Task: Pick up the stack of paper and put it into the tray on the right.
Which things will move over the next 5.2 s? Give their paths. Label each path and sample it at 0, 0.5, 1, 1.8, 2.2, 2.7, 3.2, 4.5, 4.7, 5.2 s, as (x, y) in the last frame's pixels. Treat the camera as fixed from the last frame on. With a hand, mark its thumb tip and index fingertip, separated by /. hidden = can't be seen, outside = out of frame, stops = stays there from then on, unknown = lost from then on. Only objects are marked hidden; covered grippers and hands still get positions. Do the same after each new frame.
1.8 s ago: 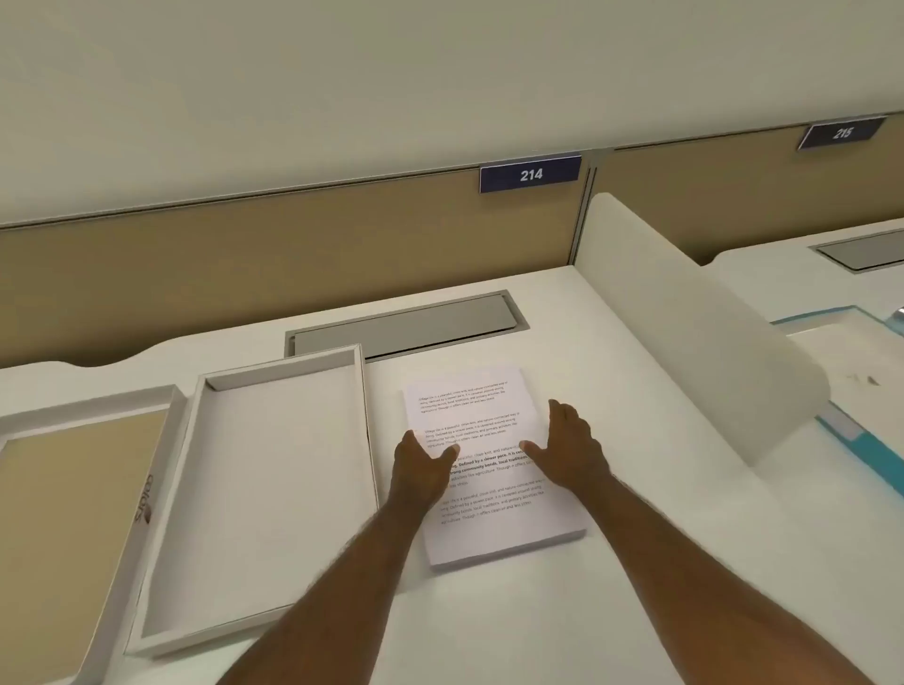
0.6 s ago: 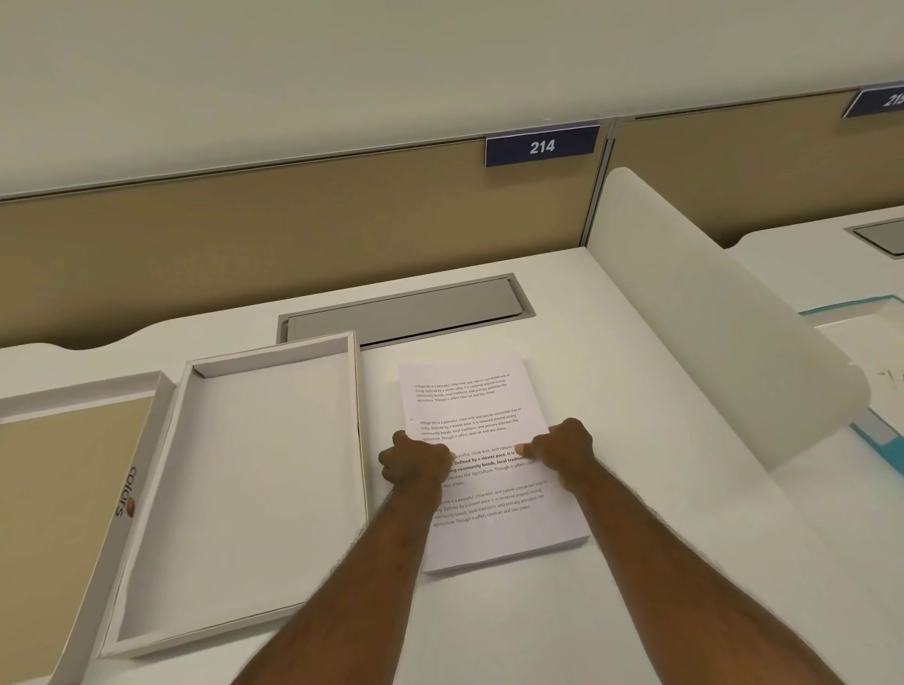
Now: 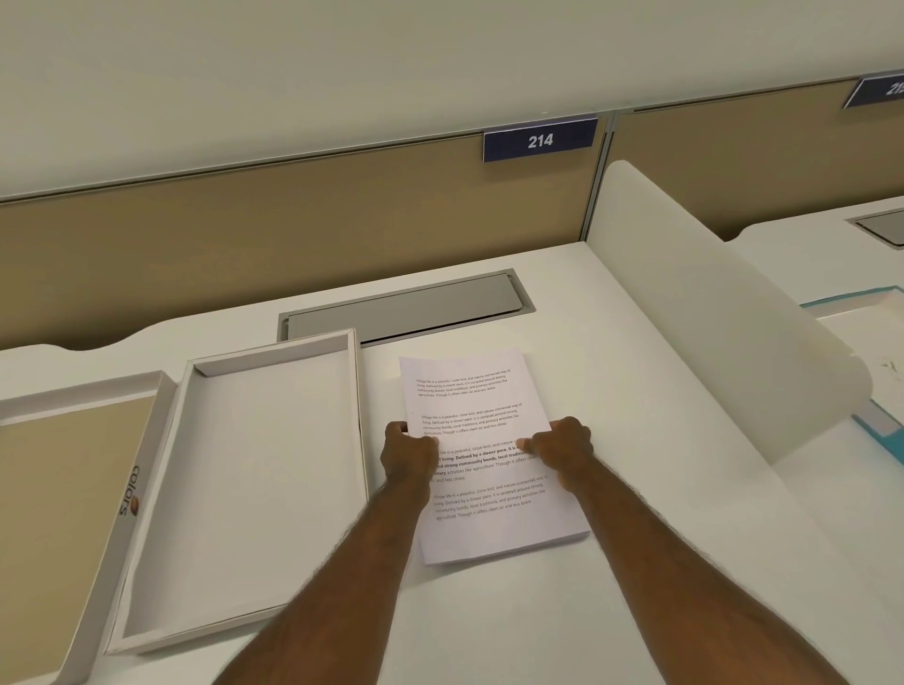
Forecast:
stack of printed paper: (487, 452) (485, 435) (491, 393) (482, 393) (481, 388) (362, 410) (244, 469) (262, 465) stops
left hand: (431, 439)/(416, 428) (437, 437)/(425, 413) (430, 405)/(421, 376) (419, 383)/(410, 375) (414, 384)/(412, 376) (276, 394)/(284, 388) (170, 456)/(180, 462) (196, 489)/(195, 471) (204, 495)/(187, 463) (202, 496)/(200, 472)
right hand: (519, 442)/(545, 437) (531, 422)/(549, 416) (544, 394)/(556, 372) (540, 398)/(554, 384) (548, 392)/(555, 386) (425, 377)/(432, 387) (306, 425)/(328, 429) (313, 440)/(335, 440) (315, 451)/(337, 448) (294, 450)/(334, 441)

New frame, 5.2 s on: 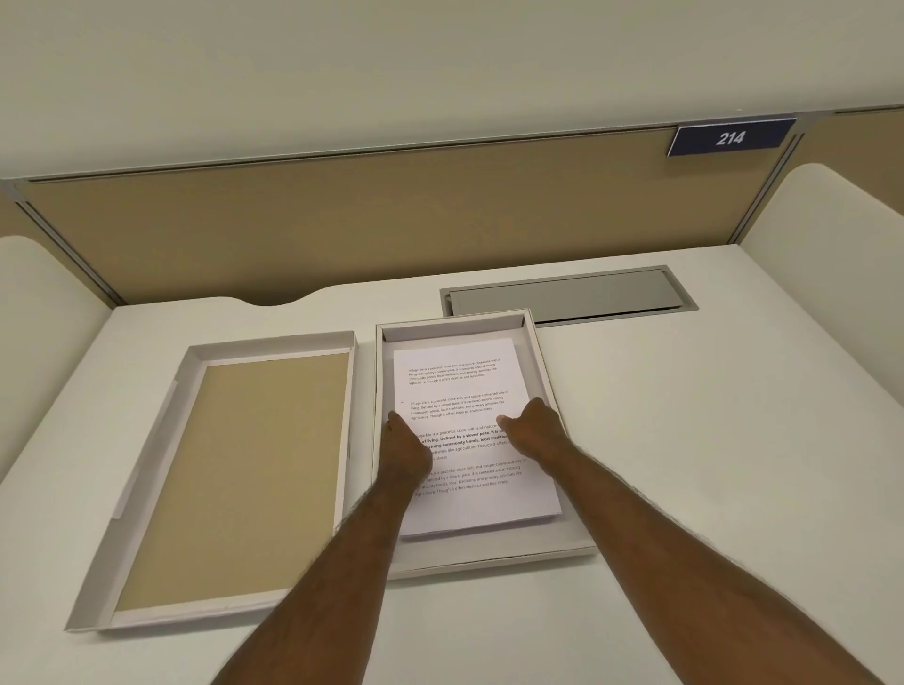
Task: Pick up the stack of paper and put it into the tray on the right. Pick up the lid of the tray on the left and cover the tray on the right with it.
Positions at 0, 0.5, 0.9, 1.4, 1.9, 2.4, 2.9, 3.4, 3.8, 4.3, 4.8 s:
green and white box lid: (247, 468) (247, 468) (247, 468) (247, 468) (260, 465) (262, 468) (254, 340) (313, 280) (370, 232) (406, 248) (452, 348)
left hand: (414, 449)/(405, 427) (411, 446)/(404, 424) (417, 434)/(409, 403) (254, 440)/(239, 414) (143, 553)/(113, 533) (100, 567)/(118, 533) (120, 455)/(119, 429) (231, 365)/(225, 333) (367, 348)/(360, 326) (333, 341)/(288, 309) (350, 374)/(364, 407)
right hand: (501, 416)/(526, 413) (504, 418)/(523, 415) (495, 416)/(517, 392) (356, 453)/(363, 419) (314, 510)/(315, 473) (350, 493)/(335, 486) (383, 373)/(364, 335) (411, 285)/(412, 257) (255, 298)/(317, 236) (489, 277)/(505, 225) (533, 321)/(531, 307)

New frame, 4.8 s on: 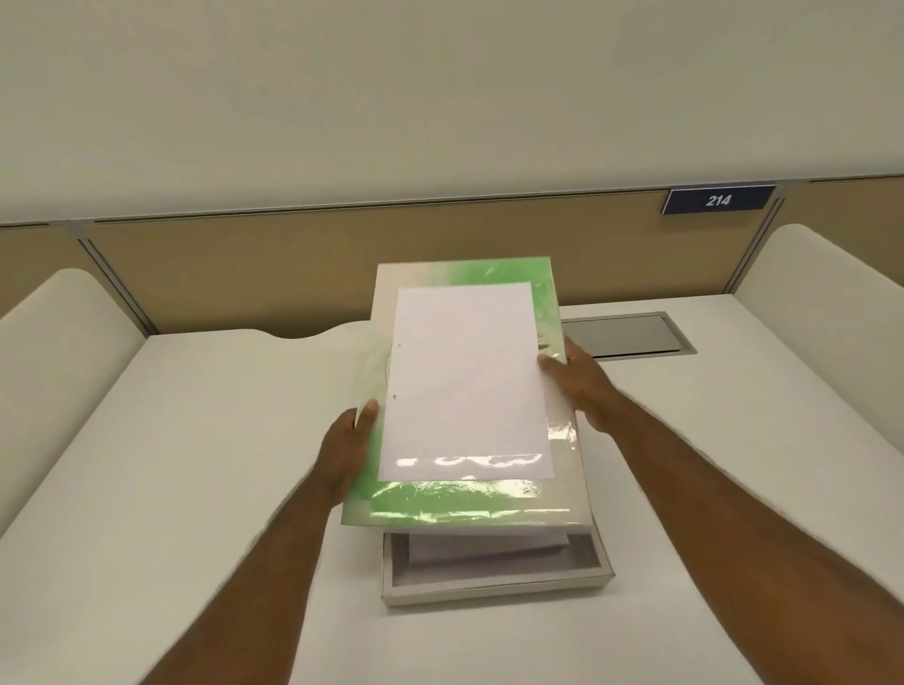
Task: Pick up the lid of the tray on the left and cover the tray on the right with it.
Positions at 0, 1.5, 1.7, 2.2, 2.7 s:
green and white box lid: (465, 381) (487, 441) (486, 449) (484, 458) (485, 460)
left hand: (373, 400)/(382, 433) (393, 460)/(384, 442) (393, 470)/(383, 447) (407, 487)/(395, 454) (437, 474)/(421, 436)
right hand: (542, 356)/(540, 344) (553, 423)/(557, 403) (555, 433)/(559, 412) (543, 456)/(552, 428) (529, 461)/(540, 431)

